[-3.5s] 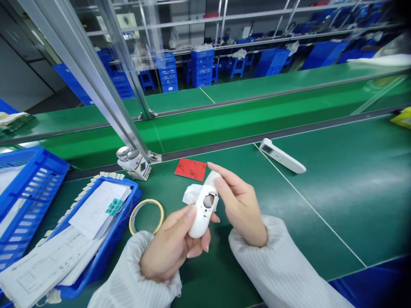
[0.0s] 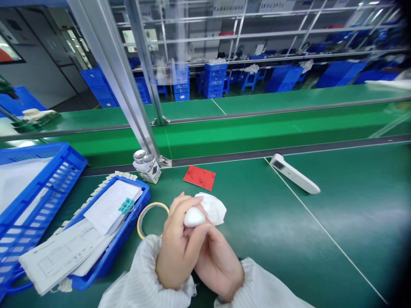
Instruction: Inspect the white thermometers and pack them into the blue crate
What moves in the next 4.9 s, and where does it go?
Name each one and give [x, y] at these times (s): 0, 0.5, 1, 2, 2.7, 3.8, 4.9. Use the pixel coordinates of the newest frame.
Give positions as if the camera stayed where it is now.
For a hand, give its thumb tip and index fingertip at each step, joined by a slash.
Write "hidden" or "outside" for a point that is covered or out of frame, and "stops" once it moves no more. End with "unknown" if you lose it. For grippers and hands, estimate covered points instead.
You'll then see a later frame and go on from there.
white thermometer: [195, 218] [187, 215] [189, 223] [203, 226] [203, 226] [242, 221] [323, 178]
left hand: [202, 219]/[202, 199] [197, 208]/[191, 190] [189, 205]/[192, 194] [194, 219]/[204, 195] [181, 203]/[200, 205] [202, 205]/[199, 191] [298, 195]/[303, 206]
right hand: [200, 209]/[189, 207] [194, 220]/[181, 219] [196, 222]/[184, 225] [214, 212]/[209, 236] [213, 215]/[209, 236] [264, 218]/[259, 216] [284, 174]/[287, 181]

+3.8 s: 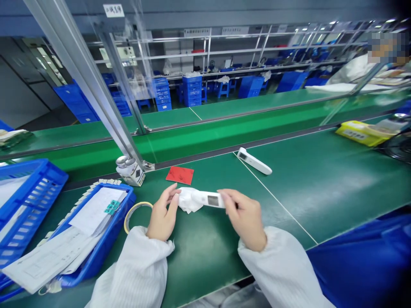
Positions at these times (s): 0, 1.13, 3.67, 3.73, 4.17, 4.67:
white thermometer: [209, 199] [270, 161] hidden hidden hidden hidden
left hand: [178, 193]/[177, 184] [255, 176]/[261, 185] unknown
right hand: [223, 193]/[221, 193] [246, 163]/[248, 167] unknown

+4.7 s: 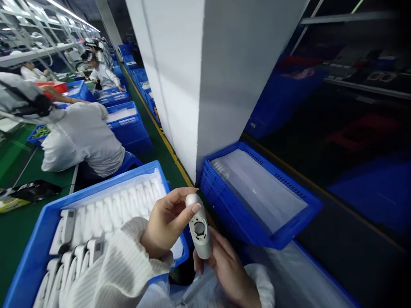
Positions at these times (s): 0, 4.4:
white foam liner sheet: [258, 188] [265, 177]
left hand: [200, 203]/[198, 193] [242, 186]/[241, 187]

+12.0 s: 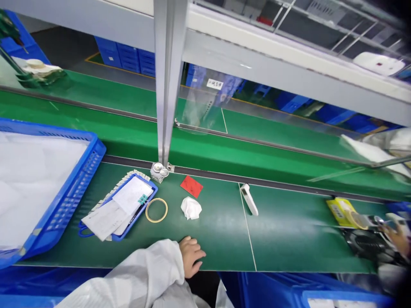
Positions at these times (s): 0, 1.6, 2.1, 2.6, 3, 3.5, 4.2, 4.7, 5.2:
roll of yellowish masking tape: [156, 210] [156, 210] [156, 210] [156, 210] [155, 207] [193, 233] [205, 240] [209, 251] [193, 235]

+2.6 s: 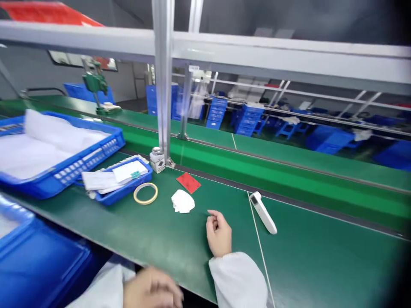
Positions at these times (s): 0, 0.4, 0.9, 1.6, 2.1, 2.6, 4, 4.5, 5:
roll of yellowish masking tape: [146, 193] [147, 191] [175, 215] [185, 219] [185, 230] [172, 212] [165, 209] [160, 209] [157, 202]
right hand: [208, 214]/[206, 211] [208, 212]/[206, 212] [200, 210]/[197, 202] [208, 205]/[203, 202] [205, 200]/[203, 204] [193, 197]/[188, 191] [186, 199]/[189, 191] [178, 196]/[171, 198] [166, 177]/[168, 181]

